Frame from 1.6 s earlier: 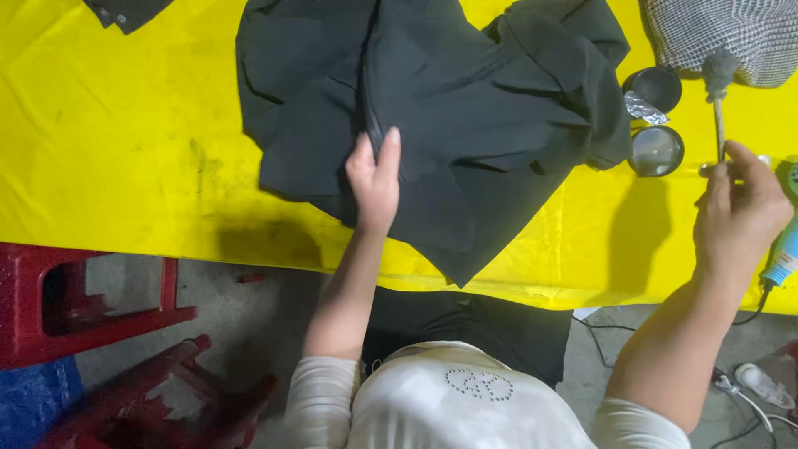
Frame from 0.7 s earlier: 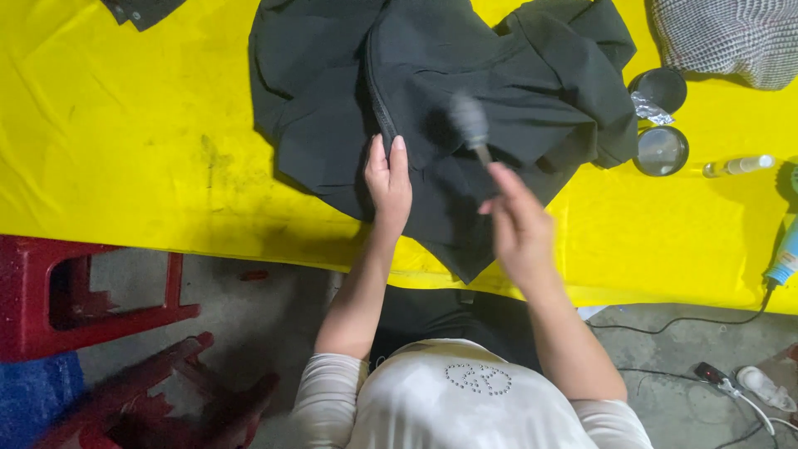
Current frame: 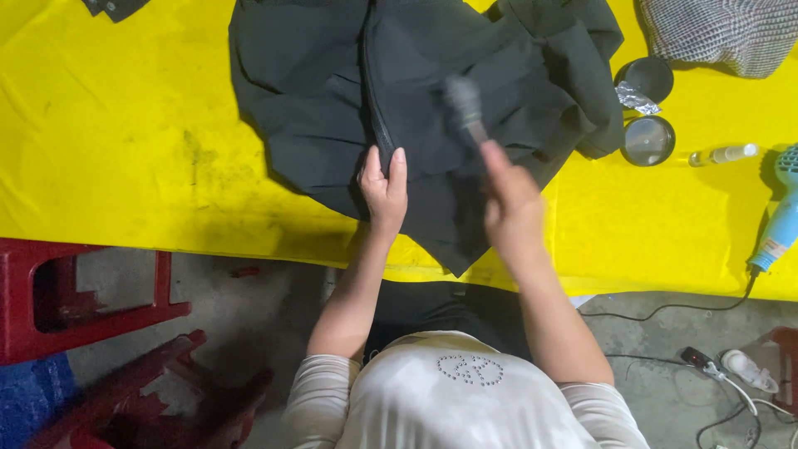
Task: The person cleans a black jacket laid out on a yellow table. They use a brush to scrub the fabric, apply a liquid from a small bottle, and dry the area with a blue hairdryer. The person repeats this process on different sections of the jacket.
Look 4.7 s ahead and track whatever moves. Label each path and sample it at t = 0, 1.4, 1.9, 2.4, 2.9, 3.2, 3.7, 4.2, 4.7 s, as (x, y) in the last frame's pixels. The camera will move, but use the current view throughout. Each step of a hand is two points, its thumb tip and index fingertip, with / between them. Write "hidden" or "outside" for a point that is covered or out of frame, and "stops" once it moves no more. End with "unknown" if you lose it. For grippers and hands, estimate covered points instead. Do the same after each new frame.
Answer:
black jacket: (424, 110) (429, 113) (435, 117) (437, 110) (439, 107) (472, 101) (438, 104) (437, 106) (443, 111)
brush with gray head and thin handle: (476, 131) (517, 147) (580, 129) (584, 102) (589, 75) (593, 58) (600, 27) (620, 21) (648, 15)
left hand: (398, 152)/(402, 157) (403, 163)/(404, 156) (397, 160)/(404, 152) (393, 145)/(405, 144) (384, 69)/(381, 55) (344, 3)/outside (362, 10)/outside (414, 102)/(365, 83) (395, 113)/(385, 121)
right hand: (492, 185)/(485, 147) (519, 196)/(519, 158) (576, 181)/(581, 143) (581, 159)/(588, 117) (568, 126)/(581, 125) (723, 52)/(734, 59) (582, 42)/(581, 27) (594, 36)/(597, 20) (621, 21)/(625, 2)

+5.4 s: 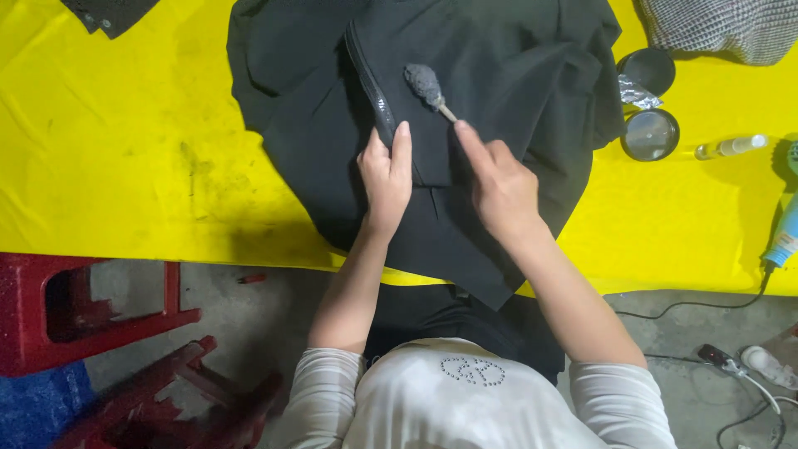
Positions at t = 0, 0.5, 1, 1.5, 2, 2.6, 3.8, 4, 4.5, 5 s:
brush with gray head and thin handle: (445, 111) (469, 84) (583, 65) (454, 112) (432, 112) (450, 107) (519, 44) (488, 72) (498, 87) (491, 67)
left hand: (402, 124)/(409, 136) (400, 140)/(412, 160) (402, 154)/(406, 151) (394, 158)/(404, 157) (392, 160)/(403, 159) (401, 161)/(403, 153) (397, 157)/(409, 163) (398, 157)/(410, 162) (398, 155)/(388, 146) (383, 119)/(390, 130)
right hand: (487, 160)/(459, 127) (500, 146)/(476, 108) (573, 132)/(587, 85) (487, 153)/(465, 125) (469, 153)/(444, 126) (486, 154)/(465, 118) (539, 102)/(525, 59) (510, 130)/(498, 91) (520, 152)/(506, 109) (512, 120)/(503, 83)

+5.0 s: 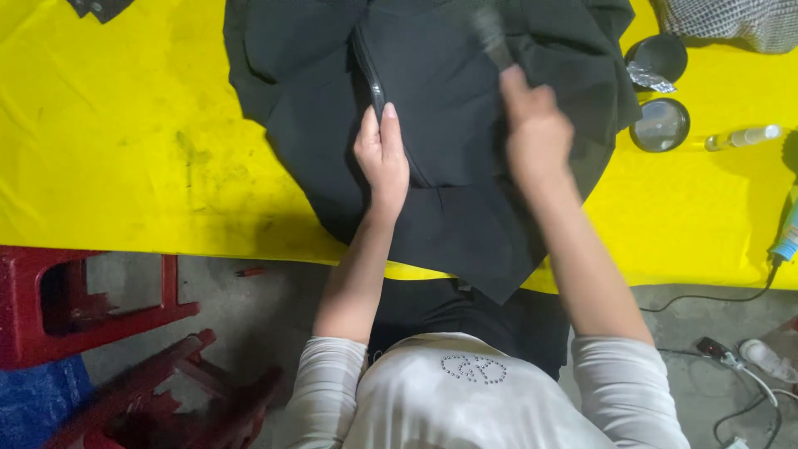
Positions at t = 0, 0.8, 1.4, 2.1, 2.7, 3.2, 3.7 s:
black jacket: (439, 118) (440, 112) (450, 102) (437, 114) (436, 124) (436, 119) (440, 114)
brush with gray head and thin handle: (499, 56) (575, 117) (651, 167) (627, 195) stops
small spray bottle: (743, 137) (743, 137) (743, 137) (753, 140) (493, 59) (523, 18) (489, 69)
right hand: (521, 112)/(511, 73) (582, 167)/(585, 134) (655, 206)/(661, 193) (746, 138)/(783, 119) (484, 78)/(474, 36) (512, 41)/(516, 14) (502, 104)/(482, 12)

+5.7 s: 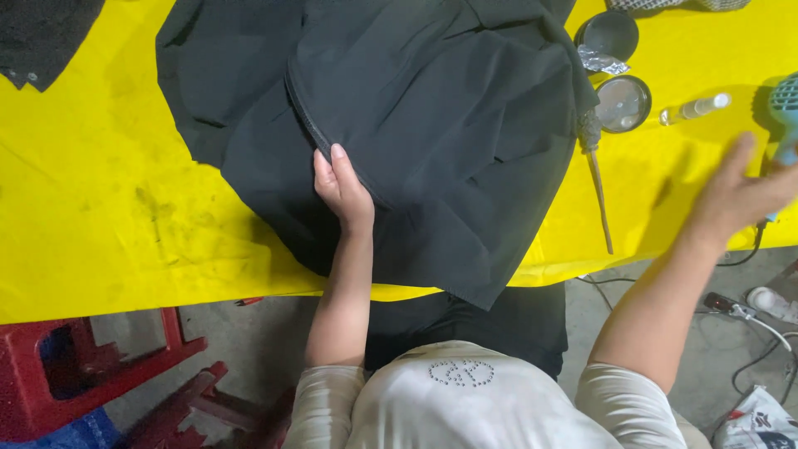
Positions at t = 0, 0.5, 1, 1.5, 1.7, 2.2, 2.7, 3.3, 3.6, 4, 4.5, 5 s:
black jacket: (387, 127) (380, 144) (384, 142) (383, 141) (381, 140) (385, 138) (384, 138) (382, 129) (381, 128) (383, 124) (392, 111) (401, 110)
blue hair dryer: (786, 118) (772, 183) (672, 158) (410, 95) (429, 82) (465, 119) (502, 101) (745, 97) outside outside outside outside
left hand: (335, 150)/(347, 146) (330, 154)/(344, 161) (333, 149)/(347, 165) (336, 150)/(349, 156) (334, 148)/(345, 164) (335, 149)/(346, 162) (337, 150)/(350, 159) (337, 149)/(350, 155) (337, 149)/(349, 148) (340, 149)/(352, 145) (341, 144)/(351, 142) (354, 106)/(341, 86)
right hand: (731, 134)/(779, 120) (766, 159)/(783, 181) unknown

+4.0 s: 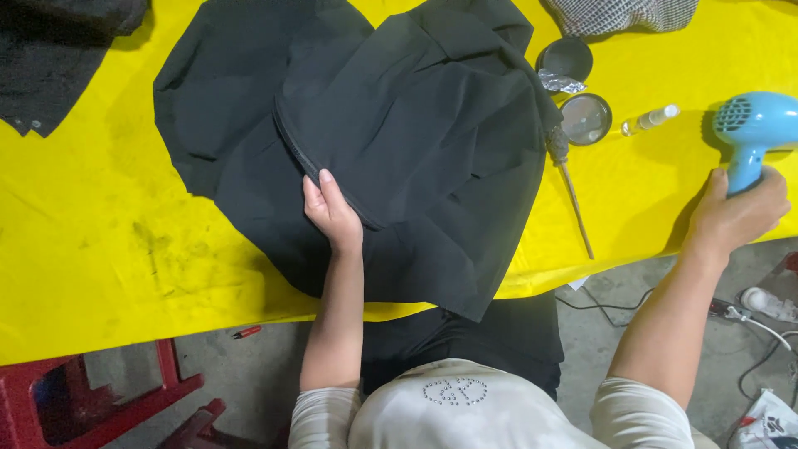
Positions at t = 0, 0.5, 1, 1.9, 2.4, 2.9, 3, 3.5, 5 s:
black jacket: (362, 150) (369, 138) (375, 136) (385, 128) (381, 145) (367, 151) (368, 154) (363, 154) (372, 158)
small spray bottle: (650, 120) (650, 120) (650, 120) (675, 128) (597, 130) (471, 130) (465, 132) (473, 123) (568, 53)
blue hair dryer: (757, 128) (790, 101) (686, 176) stops
left hand: (323, 175)/(334, 170) (323, 170)/(333, 168) (330, 135)/(320, 118) (308, 32)/(309, 2) (333, 104)/(323, 87) (349, 165)/(344, 148) (348, 174)/(344, 163) (337, 190)/(334, 185) (308, 39)/outside
right hand: (721, 169)/(750, 180) (732, 164)/outside (761, 179)/outside (660, 115)/(668, 112) (568, 132)/(608, 84) (453, 157)/(461, 94) (447, 157)/(455, 94) (466, 142)/(467, 84) (539, 62)/(567, 29)

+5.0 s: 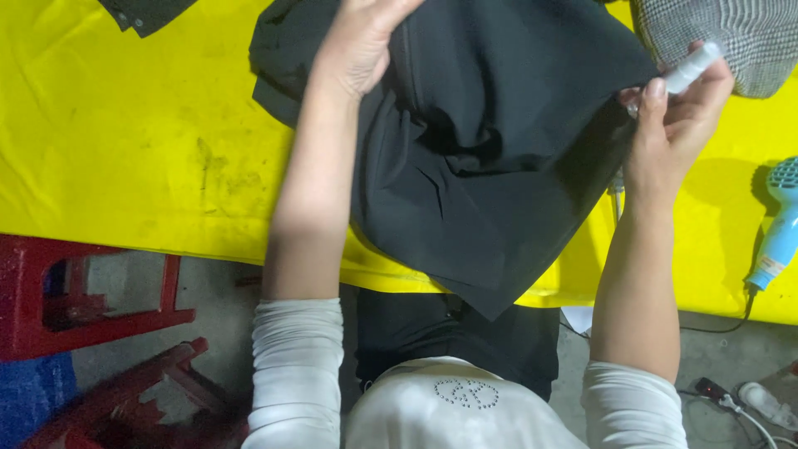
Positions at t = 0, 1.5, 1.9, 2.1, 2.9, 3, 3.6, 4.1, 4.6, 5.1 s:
small spray bottle: (676, 77) (536, 59) (540, 42) (543, 33) (555, 51) (557, 47) (517, 64) (569, 57) (574, 64) (766, 104)
left hand: (436, 5)/outside (444, 68)/(433, 62) (454, 13)/outside (461, 15)/(456, 1) (458, 35)/(456, 43) (460, 39)/(457, 41) (450, 42)/(450, 56) (450, 49)/(454, 66) (452, 51)/(455, 39) (445, 47)/(449, 37)
right hand: (647, 79)/(685, 54) (521, 82)/(528, 47) (553, 38)/(556, 26) (530, 63)/(531, 18) (526, 83)/outside (532, 76)/(551, 9) (530, 76)/(513, 35) (560, 84)/(550, 44) (556, 87)/(544, 52) (743, 96)/(758, 85)

